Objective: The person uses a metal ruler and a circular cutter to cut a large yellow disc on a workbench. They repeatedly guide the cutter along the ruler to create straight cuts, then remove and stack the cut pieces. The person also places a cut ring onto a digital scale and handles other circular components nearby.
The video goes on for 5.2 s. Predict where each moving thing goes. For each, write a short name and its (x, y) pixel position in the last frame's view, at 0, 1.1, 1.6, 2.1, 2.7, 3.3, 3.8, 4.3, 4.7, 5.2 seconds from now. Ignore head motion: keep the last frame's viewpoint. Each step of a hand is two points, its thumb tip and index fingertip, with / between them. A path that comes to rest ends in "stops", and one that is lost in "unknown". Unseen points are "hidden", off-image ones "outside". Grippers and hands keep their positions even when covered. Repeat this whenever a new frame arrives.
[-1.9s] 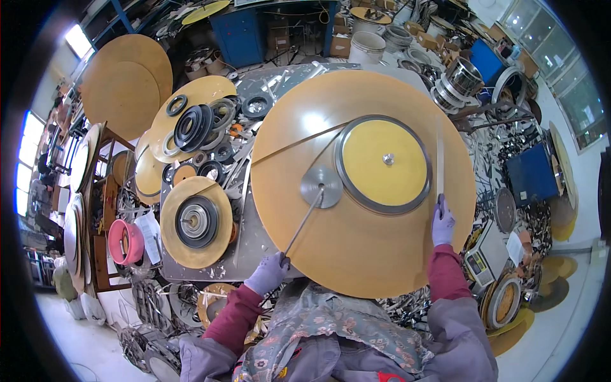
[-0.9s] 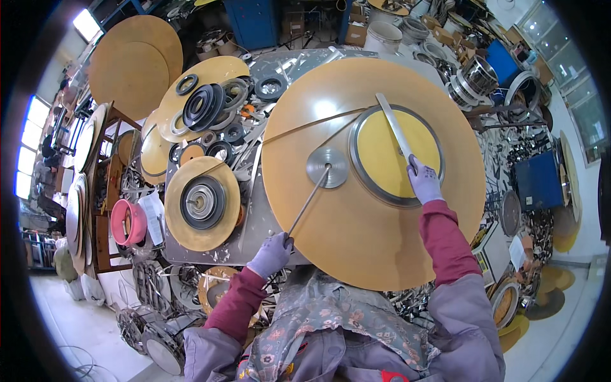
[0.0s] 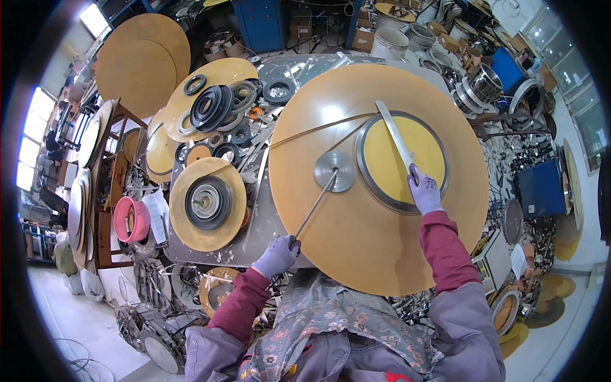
metal rod with bent tip and dark handle: (315, 205) (321, 216) (318, 215) (319, 217) (324, 218) (328, 222) (319, 217) (320, 219) stops
small round steel roller disc: (335, 171) (341, 181) (338, 180) (341, 182) (344, 185) (348, 189) (337, 182) (342, 185) stops
left hand: (298, 245)/(294, 247) (300, 253)/(298, 253) (298, 254)/(297, 252) (300, 254)/(298, 256) (302, 255)/(301, 254) (305, 259)/(303, 258) (301, 257)/(301, 254) (300, 256)/(299, 252) (300, 258)/(299, 256) (302, 260)/(301, 256)

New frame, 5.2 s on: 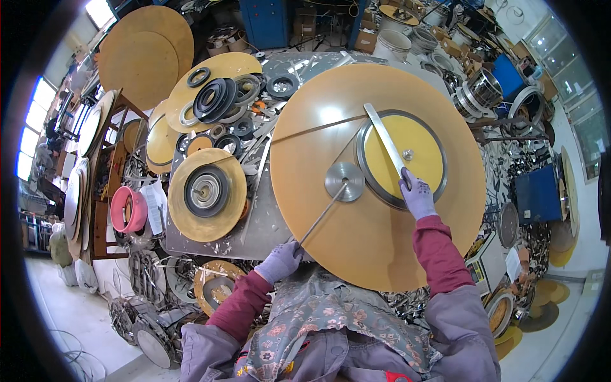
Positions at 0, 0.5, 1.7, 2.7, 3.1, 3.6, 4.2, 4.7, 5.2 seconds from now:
metal rod with bent tip and dark handle: (323, 215) (322, 215) (325, 218) (332, 221) (325, 249) (336, 235) (317, 209) (316, 219) (320, 213)
small round steel roller disc: (345, 181) (344, 182) (346, 184) (350, 186) (355, 181) (352, 198) (339, 175) (336, 187) (338, 178)
flat metal ruler: (386, 140) (385, 141) hidden (436, 80) (438, 89) (439, 97) (537, 152) (530, 139) (519, 169)
long thin gray strip: (317, 128) (317, 128) (317, 128) (317, 128) (215, 160) (368, 109) (468, 144) (410, 192) (388, 121)
left hand: (301, 253)/(299, 249) (300, 251)/(299, 249) (301, 255)/(299, 254) (309, 257)/(306, 255) (318, 266)/(313, 265) (314, 274)/(308, 274) (295, 245)/(292, 246) (294, 255)/(290, 257) (301, 249)/(299, 250)
right hand: (401, 182)/(406, 169) (401, 183)/(406, 170) (419, 182)/(414, 171) (452, 137)/(450, 136) (232, 156)/(229, 149) (466, 119)/(467, 117) (508, 153)/(507, 141) (464, 183)/(457, 177) (450, 145)/(449, 141)

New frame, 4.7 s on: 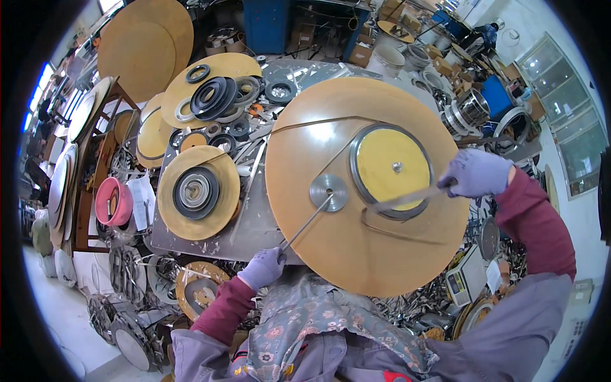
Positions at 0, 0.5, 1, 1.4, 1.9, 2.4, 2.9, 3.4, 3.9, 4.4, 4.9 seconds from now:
metal rod with bent tip and dark handle: (307, 223) (311, 218) (308, 189) (307, 191) (305, 196) (304, 200) (315, 216) (301, 206) (315, 217) (316, 214) (335, 187)
small round steel roller disc: (328, 193) (330, 185) (326, 158) (330, 162) (326, 165) (322, 167) (337, 186) (317, 171) (330, 184) (327, 179) (336, 154)
flat metal ruler: (516, 155) (504, 182) (431, 201) (433, 195) (410, 233) (421, 231) (434, 212) (432, 198) (432, 187) (394, 172) (451, 199)
long thin gray strip: (401, 201) (382, 134) (380, 164) (390, 162) hidden hidden hidden hidden hidden hidden hidden
left hand: (284, 258)/(279, 259) (291, 252)/(288, 253) (291, 226)/(287, 227) (288, 223)/(282, 225) (285, 233)/(280, 235) (289, 239)/(284, 241) (292, 249)/(288, 249) (287, 247)/(283, 248) (302, 257)/(296, 260) (310, 259)/(305, 258) (338, 231)/(334, 232)
right hand: (453, 193)/(447, 188) (440, 159)/(439, 155) (425, 231)/(426, 227) (432, 235)/(437, 225) (414, 284)/(419, 270) (424, 280)/(428, 268) (431, 254)/(436, 245) (429, 230)/(429, 224) (435, 229)/(438, 218) (410, 233)/(412, 219) (448, 216)/(452, 212)

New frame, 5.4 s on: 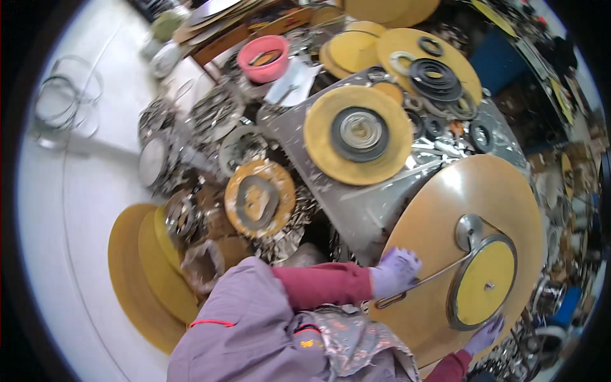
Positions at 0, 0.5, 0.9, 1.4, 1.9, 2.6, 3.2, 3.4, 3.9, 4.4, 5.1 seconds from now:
black ring stack with silver center: (359, 134) (367, 139) (368, 139) (393, 96) (400, 73) stops
stack of black concentric rings: (434, 78) (434, 78) (443, 86) (458, 77) (373, 131) (367, 134) stops
coil of gray strip: (256, 202) (256, 202) (256, 202) (256, 202) (256, 202) (256, 202) (257, 193) (259, 192) stops
left hand: (413, 284)/(409, 270) (342, 172)/(355, 167) (337, 165)/(347, 159) (369, 115)/(373, 106) (344, 73)/(351, 59) (232, 242)/(233, 229) (257, 220)/(255, 211) (263, 216)/(260, 207) (255, 223)/(262, 211) (254, 222)/(262, 212) (250, 210)/(254, 206)
right hand: (496, 321)/(503, 317) (446, 127)/(449, 115) (436, 105)/(439, 85) (454, 98)/(463, 86) (361, 174)/(359, 152) (284, 226)/(283, 205) (266, 199)/(271, 174) (268, 204)/(270, 176) (269, 204)/(270, 176) (269, 203)/(269, 177) (263, 201)/(264, 196)

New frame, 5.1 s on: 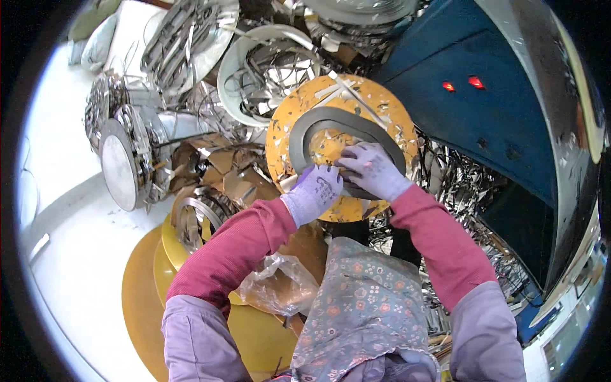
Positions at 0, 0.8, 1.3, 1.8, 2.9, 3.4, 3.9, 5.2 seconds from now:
coil of gray strip: (344, 150) hidden hidden hidden hidden (572, 82) (565, 84) (569, 75)
right hand: (350, 171)/(347, 160) (296, 357)/(403, 71) unknown

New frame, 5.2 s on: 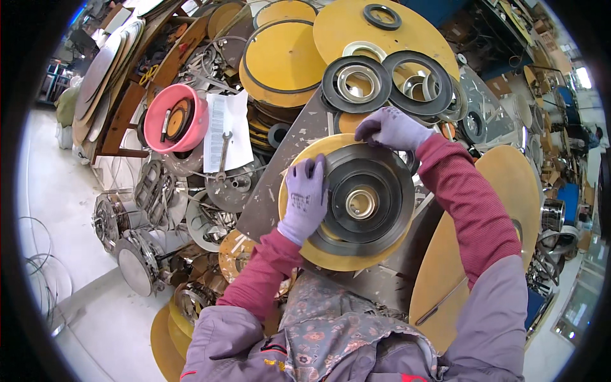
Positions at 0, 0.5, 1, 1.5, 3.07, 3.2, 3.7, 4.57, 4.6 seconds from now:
metal rod with bent tip and dark handle: (451, 292) (451, 292) (451, 292) (451, 292) (464, 275) (456, 266) (464, 263) (470, 245) (469, 245)
small round steel roller disc: (482, 235) (482, 235) (482, 235) (482, 235) (499, 250) (489, 237) (494, 233) stops
left hand: (323, 187)/(323, 156) (318, 146)/(317, 144) (320, 288)/(324, 278) (314, 169)/(311, 169) (436, 313)/(448, 296) (425, 305)/(429, 287) (437, 275)/(434, 271) (442, 270)/(438, 256) (441, 269)/(437, 256)
right hand: (372, 139)/(360, 136) (413, 100)/(400, 88) (410, 261)/(404, 265) (553, 204)/(561, 192) (521, 297)/(521, 293) (515, 301)/(513, 298) (487, 329)/(488, 326) (480, 306)/(479, 300) (483, 301)/(481, 295)

